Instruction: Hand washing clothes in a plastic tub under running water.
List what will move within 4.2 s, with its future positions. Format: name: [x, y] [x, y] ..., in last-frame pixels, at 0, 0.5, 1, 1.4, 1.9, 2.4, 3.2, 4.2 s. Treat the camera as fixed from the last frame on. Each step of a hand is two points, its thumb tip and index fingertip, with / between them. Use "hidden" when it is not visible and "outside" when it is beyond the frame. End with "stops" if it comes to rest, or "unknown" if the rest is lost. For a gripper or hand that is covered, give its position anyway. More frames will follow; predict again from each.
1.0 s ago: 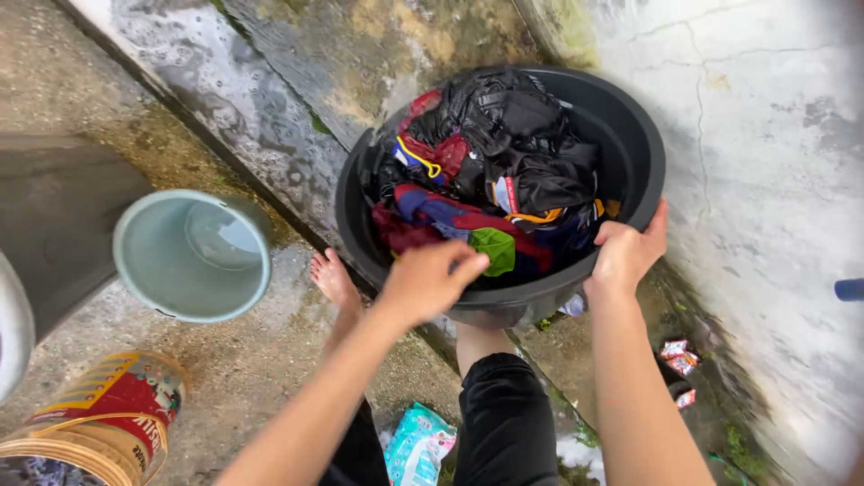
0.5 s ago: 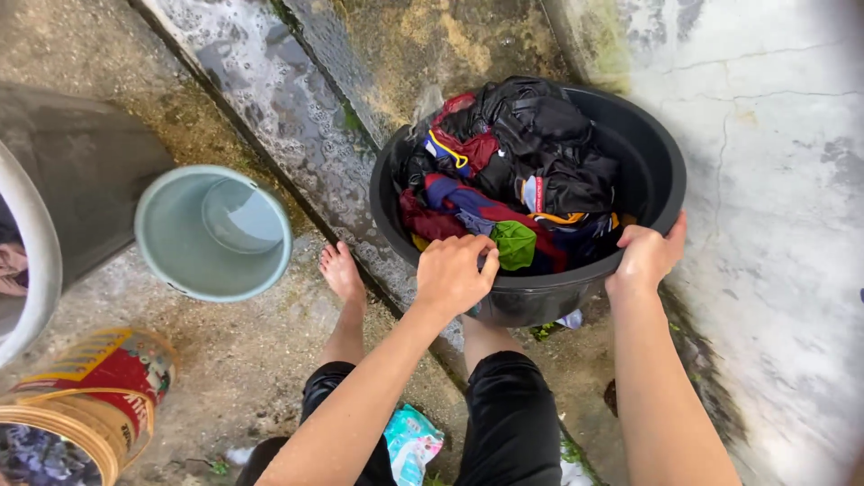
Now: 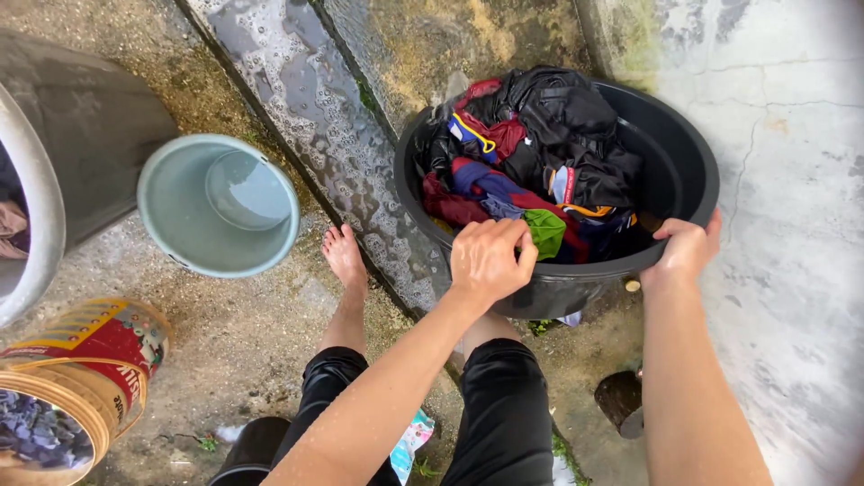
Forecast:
black plastic tub of clothes: [556, 193] [567, 212] [564, 229] [563, 231] [578, 231] [603, 190] [589, 184] [629, 198]
left hand: [527, 236]/[520, 240] [517, 228]/[511, 232] [507, 189]/[505, 198] [502, 186]/[500, 192] [498, 184]/[496, 191] [503, 118]/[487, 103] [590, 114]/[604, 92] [565, 157]/[544, 175]
right hand: [661, 233]/[704, 194] [676, 215]/[701, 185] [671, 181]/[712, 161] [676, 170]/[712, 164] [689, 167]/[735, 170] [672, 216]/[713, 195] [664, 199]/[705, 179] [674, 217]/[717, 197]

